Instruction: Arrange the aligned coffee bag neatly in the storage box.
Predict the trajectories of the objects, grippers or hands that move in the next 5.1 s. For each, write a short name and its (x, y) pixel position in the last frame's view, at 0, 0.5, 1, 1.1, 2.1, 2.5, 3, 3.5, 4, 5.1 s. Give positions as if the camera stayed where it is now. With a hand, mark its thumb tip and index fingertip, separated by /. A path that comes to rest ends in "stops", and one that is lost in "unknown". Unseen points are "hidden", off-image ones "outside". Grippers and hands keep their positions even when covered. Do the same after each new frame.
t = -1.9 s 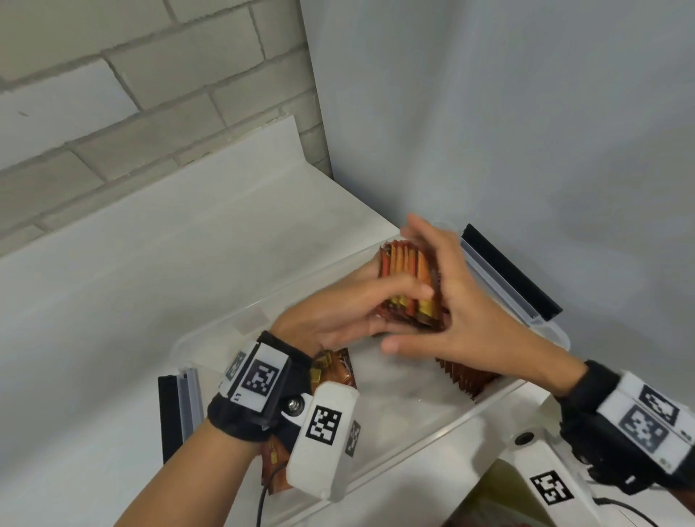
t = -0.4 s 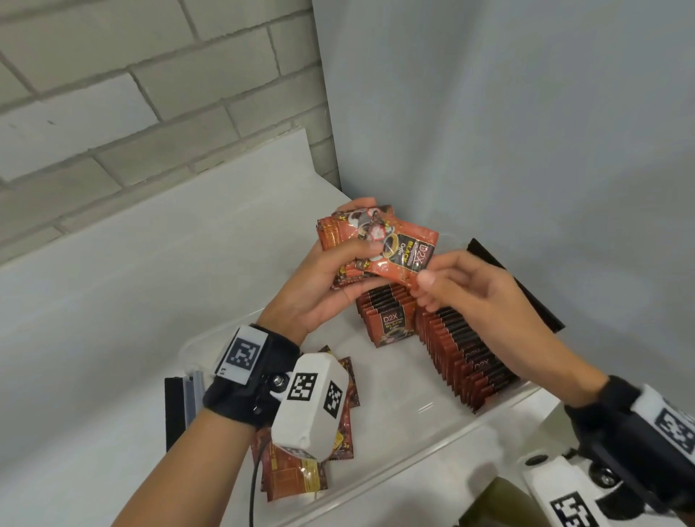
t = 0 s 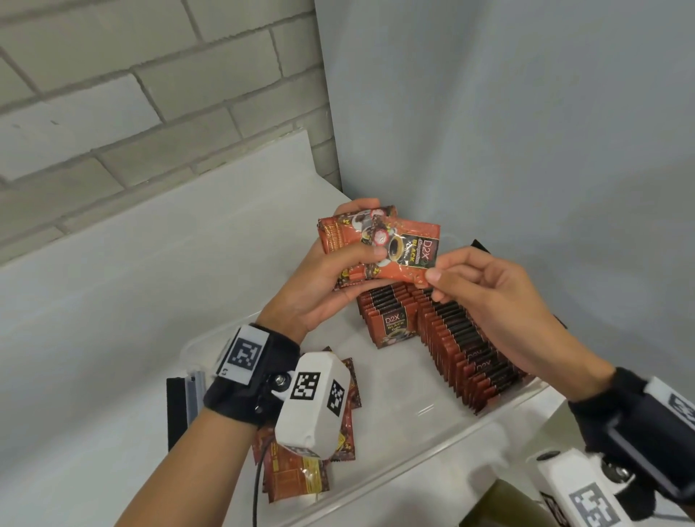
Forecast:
stack of red coffee sachets: (347, 241) (346, 234) (351, 236) (352, 236) (341, 242) (356, 257) (338, 239) (340, 235) (341, 234) (341, 240)
red coffee sachet: (403, 249) (395, 318) (396, 328) (397, 328) (396, 327) (396, 327) (396, 327) hidden hidden hidden
red coffee sachet: hidden hidden hidden hidden (380, 219) (392, 233) (392, 241) (391, 321) (396, 330) (397, 331)
left hand: (386, 255)/(384, 208) (357, 218)/(359, 196) (367, 230)/(367, 197) (369, 232)/(367, 197) (367, 219)/(367, 198) (396, 257)/(392, 223) (360, 212)/(367, 198) (344, 202)/(362, 204) (344, 206)/(352, 196) (371, 228)/(362, 196)
right hand: (433, 275)/(430, 269) (413, 298)/(401, 296) (403, 313)/(394, 316) (403, 312)/(394, 315) (409, 216)/(402, 210) (398, 193)/(390, 189) (414, 245)/(409, 241) (391, 307)/(397, 300) (400, 320)/(408, 311) (388, 238)/(390, 228)

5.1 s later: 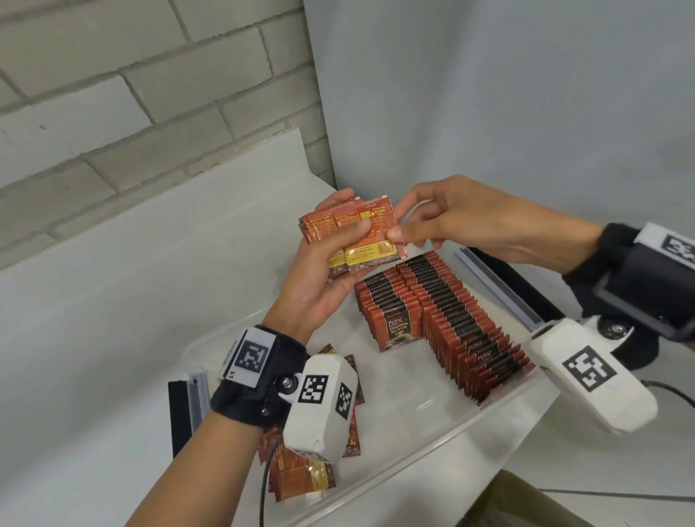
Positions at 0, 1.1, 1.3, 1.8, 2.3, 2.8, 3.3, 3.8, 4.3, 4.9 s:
stack of red coffee sachets: (339, 237) (322, 226) (319, 226) (329, 229) (332, 229) (335, 229) (339, 232) (355, 244) (337, 237) (333, 230)
red coffee sachet: (367, 231) (369, 232) (373, 231) (389, 314) (401, 332) stops
red coffee sachet: hidden hidden hidden hidden hidden hidden (351, 230) (367, 211) (383, 239) (389, 224)
left hand: (369, 224)/(358, 192) (358, 216)/(343, 186) (356, 211)/(337, 182) (338, 200)/(340, 190) (337, 202)/(342, 189) (341, 213)/(345, 191) (359, 220)/(353, 189) (334, 193)/(376, 201) (372, 222)/(366, 191) (371, 220)/(356, 182)
right hand: (386, 233)/(388, 224) (384, 246)/(379, 251) (378, 260)/(378, 262) (395, 297)/(389, 292) (399, 318)/(395, 318) (403, 312)/(397, 312) (380, 249)/(380, 231) (396, 206)/(396, 197) (410, 216)/(402, 210) (409, 241)/(414, 233)

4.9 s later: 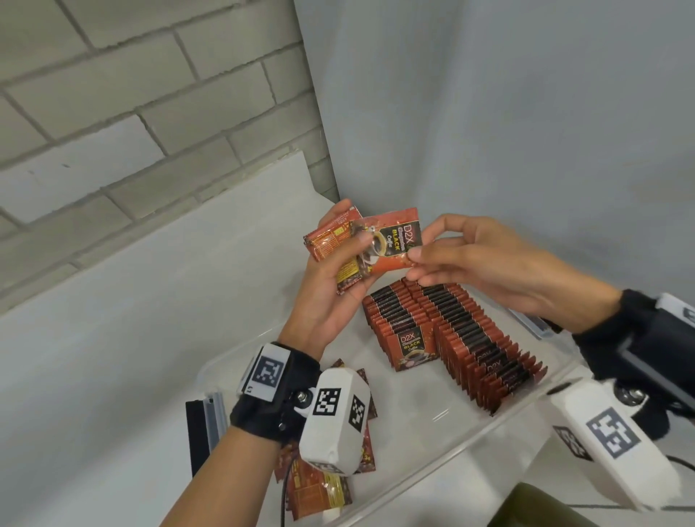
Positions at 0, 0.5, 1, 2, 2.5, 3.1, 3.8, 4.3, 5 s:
stack of red coffee sachets: (338, 248) (343, 248) (349, 251) (339, 247) (369, 280) (351, 249) (345, 253) (354, 249) (388, 400)
red coffee sachet: (391, 240) (408, 342) (415, 350) (417, 352) (417, 352) (417, 352) hidden hidden hidden
red coffee sachet: hidden hidden hidden (379, 257) (389, 261) (389, 255) (403, 339) (416, 360) (418, 413)
left hand: (373, 237)/(358, 201) (345, 223)/(350, 207) (350, 229)/(356, 210) (381, 242)/(374, 212) (379, 235)/(396, 228) (383, 244)/(366, 200) (361, 226)/(358, 205) (381, 245)/(396, 230) (367, 409)/(401, 418)
right hand: (411, 255)/(416, 247) (414, 330)/(412, 327) (416, 336)/(409, 333) (396, 267)/(398, 259) (408, 248)/(399, 240) (390, 274)/(393, 269) (420, 330)/(417, 331) (413, 341)/(407, 322) (414, 414)/(443, 433)

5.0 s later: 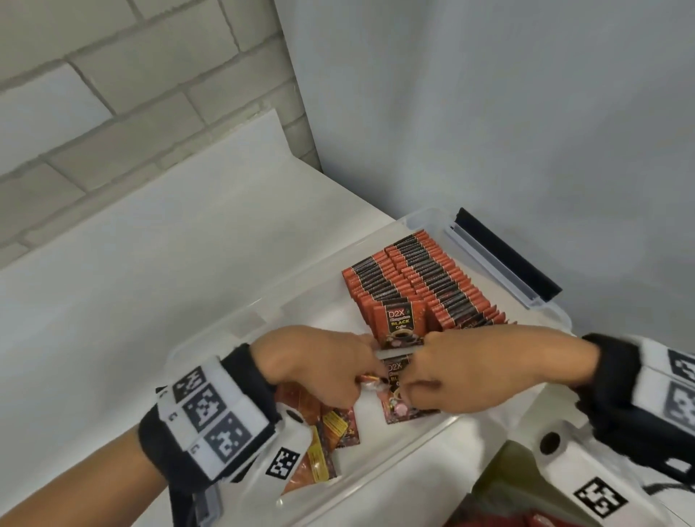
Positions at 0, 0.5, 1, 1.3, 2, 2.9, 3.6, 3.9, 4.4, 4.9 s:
stack of red coffee sachets: (371, 375) (374, 351) (345, 325) (328, 310) (342, 324) (357, 255) (361, 291) (343, 284) hidden hidden
red coffee sachet: (402, 389) (399, 367) (392, 318) (389, 322) (392, 323) (397, 325) (397, 325) (397, 325) hidden hidden
red coffee sachet: hidden hidden hidden hidden hidden (366, 262) (400, 248) (380, 242) (395, 318) (396, 327)
left hand: (349, 386)/(385, 392) (364, 360)/(400, 362) (345, 340)/(406, 286) (348, 327)/(350, 321) (362, 327)/(375, 305) (397, 258)/(404, 248) (401, 276)/(405, 261) (383, 274)/(392, 250) (336, 234)/(350, 229) (342, 245)/(347, 243)
right hand: (397, 389)/(427, 406) (397, 383)/(409, 395) (377, 351)/(376, 334) (382, 351)/(375, 333) (396, 339)/(400, 343) (392, 291)/(395, 288) (408, 231)/(386, 215) (410, 244)/(405, 233) (404, 301)/(403, 299) (398, 318)/(396, 318)

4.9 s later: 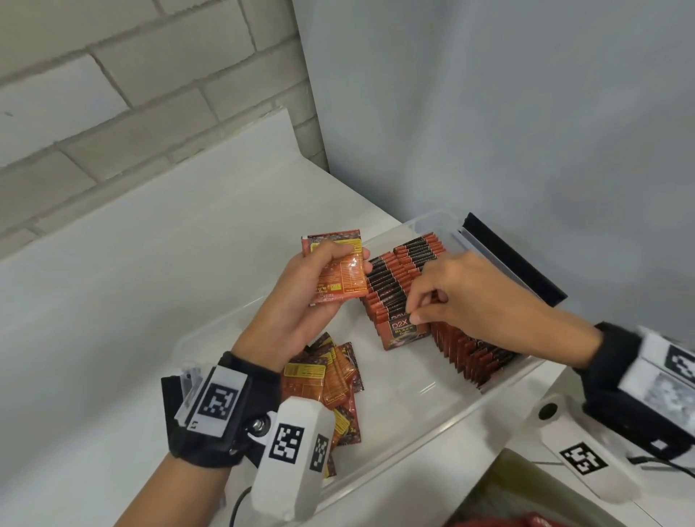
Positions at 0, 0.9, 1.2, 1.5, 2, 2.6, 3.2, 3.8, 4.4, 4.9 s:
red coffee sachet: (336, 266) (359, 253) (402, 220) (385, 243) (382, 236) (401, 321) (398, 330) (400, 328) (399, 329) (405, 332)
left hand: (353, 244)/(358, 242) (368, 243)/(381, 234) (346, 224)/(370, 222) (374, 242)/(393, 231) (369, 258)/(374, 226) (393, 304)/(389, 302) (399, 321)/(414, 270) (350, 332)/(378, 293) (368, 347)/(401, 317) (377, 360)/(408, 327)
right hand: (404, 318)/(403, 318) (377, 256)/(386, 253) (413, 230)/(436, 231) (381, 279)/(399, 275) (400, 264)/(400, 272) (413, 309)/(413, 299) (393, 364)/(383, 334) (394, 356)/(389, 341) (407, 330)/(418, 348) (411, 327)/(420, 342)

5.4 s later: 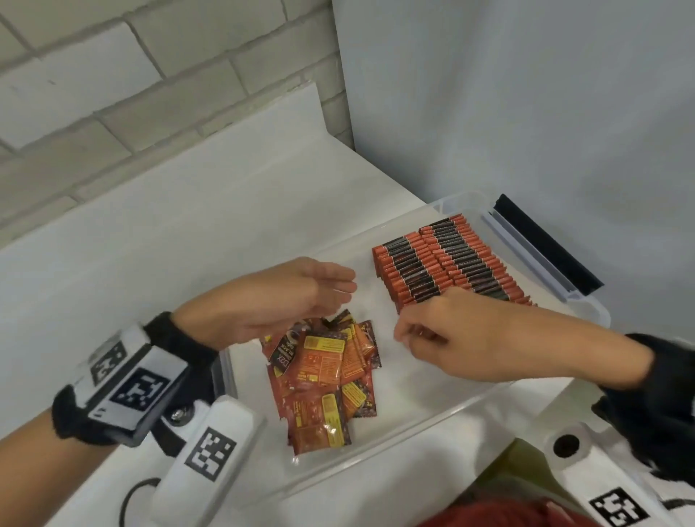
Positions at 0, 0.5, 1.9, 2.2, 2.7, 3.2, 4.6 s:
bunch of orange-red coffee sachets: (321, 380) (308, 391) (313, 408) (325, 405) (360, 295) (431, 188) (435, 219)
left hand: (342, 305)/(358, 277) (290, 389)/(335, 407) (311, 374)/(330, 340) (330, 328)/(326, 327) (360, 311)/(377, 241) (432, 244)/(365, 121) (409, 192)/(422, 195)
right hand: (400, 343)/(392, 345) (337, 375)/(334, 377) (330, 410)/(329, 397) (338, 385)/(331, 364) (379, 287)/(364, 277) (434, 225)/(409, 209) (453, 227)/(441, 214)

